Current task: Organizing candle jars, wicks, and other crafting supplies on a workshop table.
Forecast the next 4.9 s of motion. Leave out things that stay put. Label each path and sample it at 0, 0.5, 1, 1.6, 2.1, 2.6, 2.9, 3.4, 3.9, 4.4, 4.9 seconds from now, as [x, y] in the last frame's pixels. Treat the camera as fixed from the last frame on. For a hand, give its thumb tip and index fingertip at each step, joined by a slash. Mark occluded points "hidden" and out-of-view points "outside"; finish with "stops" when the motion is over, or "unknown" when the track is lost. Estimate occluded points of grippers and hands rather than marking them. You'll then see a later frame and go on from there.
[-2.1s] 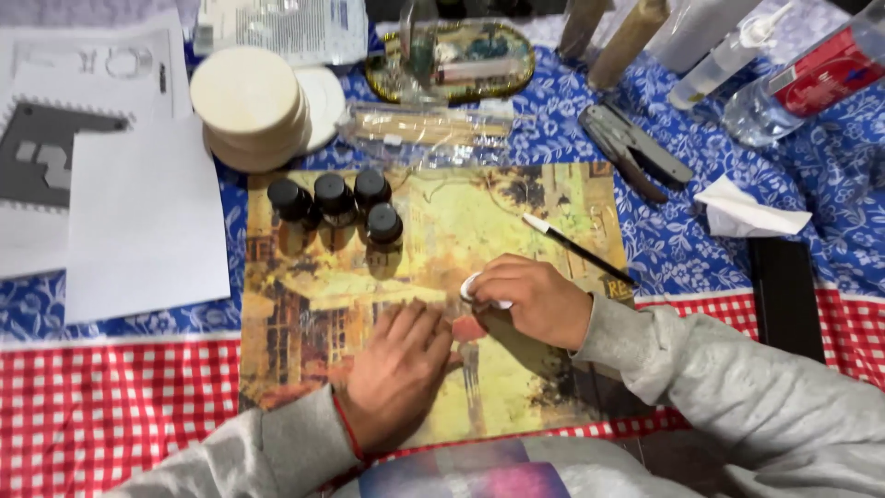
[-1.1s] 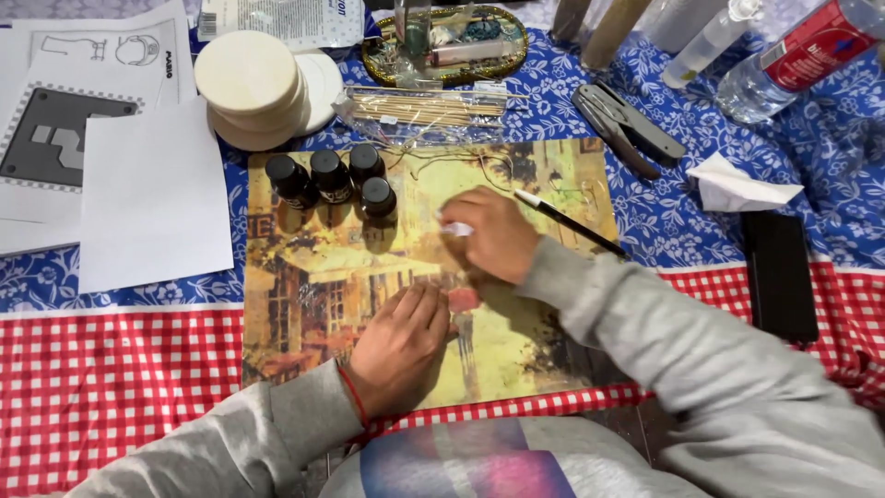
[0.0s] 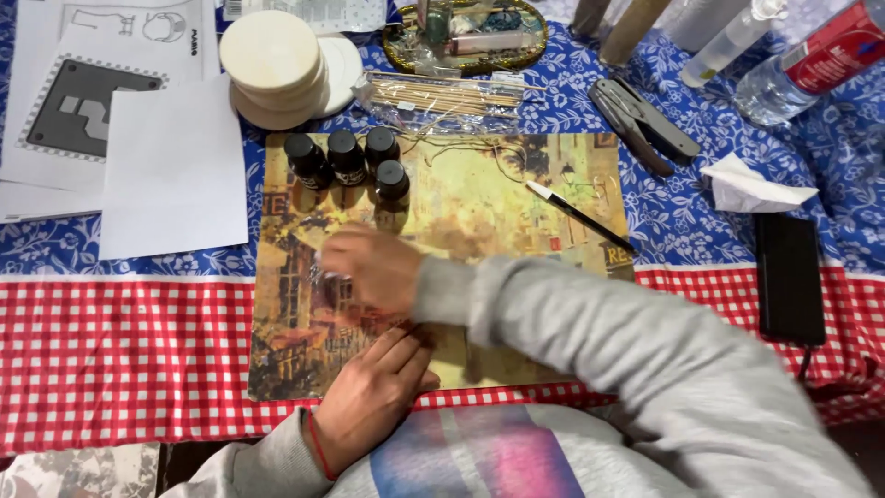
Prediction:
crumpled white tissue: [326, 263] [560, 284] [520, 257] [644, 219] [688, 197] stops
thin wick strings: [460, 149] [460, 149] [460, 149] [460, 149] [442, 122] [430, 112] [445, 112] stops
left hand: [432, 382]/[426, 355] [433, 376]/[428, 338] [435, 377]/[429, 338] [438, 334]/[439, 300] [480, 314]/[488, 293] [484, 306]/[490, 280] [486, 306]/[491, 280] [486, 305]/[489, 279] [489, 270]/[500, 242] [398, 384]/[497, 310] [382, 356]/[299, 281]
right hand: [358, 285]/[343, 276] [569, 299]/[547, 288] [539, 278]/[525, 263] [651, 234]/[634, 207] [473, 153]/[461, 140] [460, 139]/[455, 129] [504, 52]/[499, 28] [537, 53]/[532, 44] [514, 134]/[511, 101] [532, 286]/[550, 227] [573, 348]/[602, 276]

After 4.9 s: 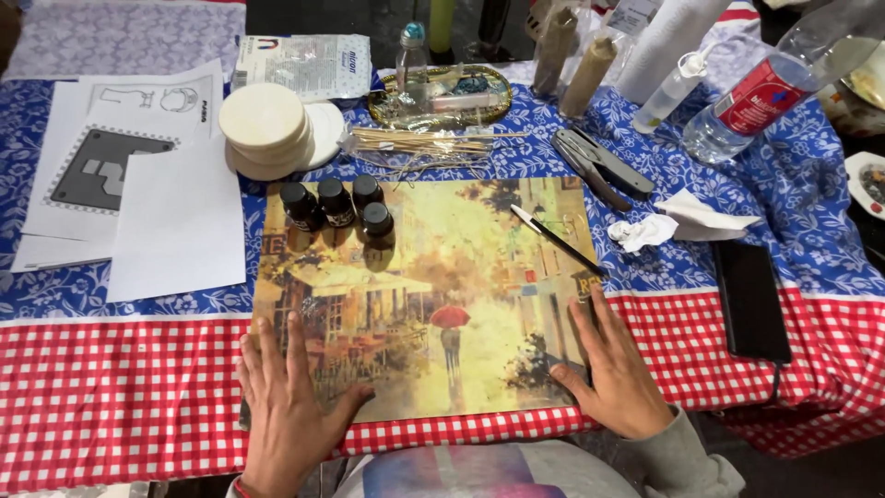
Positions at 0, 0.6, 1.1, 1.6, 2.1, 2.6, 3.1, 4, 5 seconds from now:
pair of small dark bottles: [319, 205] [325, 199] [337, 190] [664, 113] [658, 137] [678, 126] [652, 123] stops
pair of small dark bottles: [373, 212] [373, 212] [544, 174] [721, 135] [689, 154] [692, 153] [694, 157] [697, 165] [697, 165]
left hand: [367, 385]/[288, 312] [357, 203]/[327, 161] [358, 196]/[326, 181] [673, 141]/[662, 105] [666, 141]/[675, 112] [657, 143]/[696, 105] [726, 236]/[770, 174] [422, 258]/[407, 214] [307, 169]/[306, 104]
right hand: [551, 371]/[573, 299] [364, 254]/[372, 168] [391, 199]/[397, 173] [704, 151]/[718, 125] [692, 157]/[699, 131] [692, 155]/[709, 120] [668, 163]/[666, 119] [448, 297]/[432, 301] [326, 102]/[331, 104]

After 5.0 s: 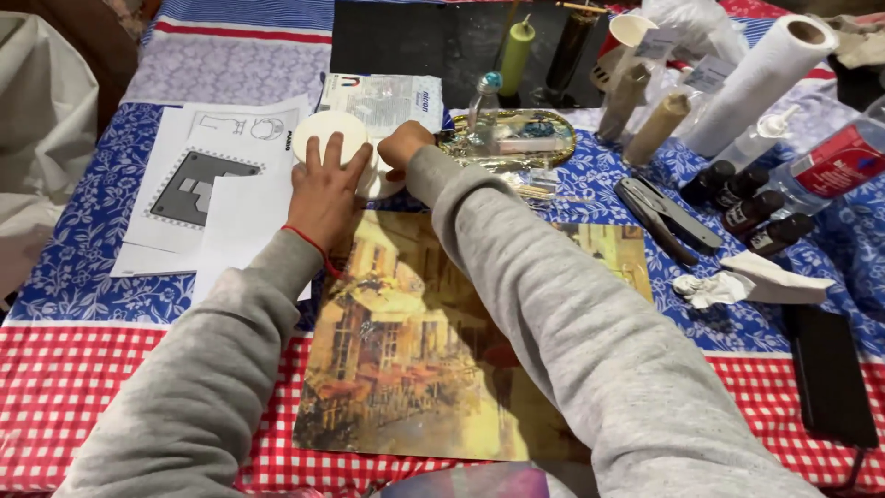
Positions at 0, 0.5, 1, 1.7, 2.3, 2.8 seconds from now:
round white lid: [379, 174] [376, 170] [372, 160] [503, 265] [390, 251] [402, 254]
white paper sheets: [243, 225] [243, 225] [243, 225] [243, 225] [245, 248] [172, 255]
left hand: [361, 207]/[367, 147] [338, 188]/[365, 150] [330, 186]/[362, 151] [312, 217]/[295, 175] [230, 271]/[143, 266] [128, 342]/[117, 346]
right hand: [384, 144]/[388, 145] [385, 143]/[392, 146] [404, 146]/[406, 147] [521, 207]/[516, 213] [431, 235]/[439, 235] [618, 252]/[605, 243]

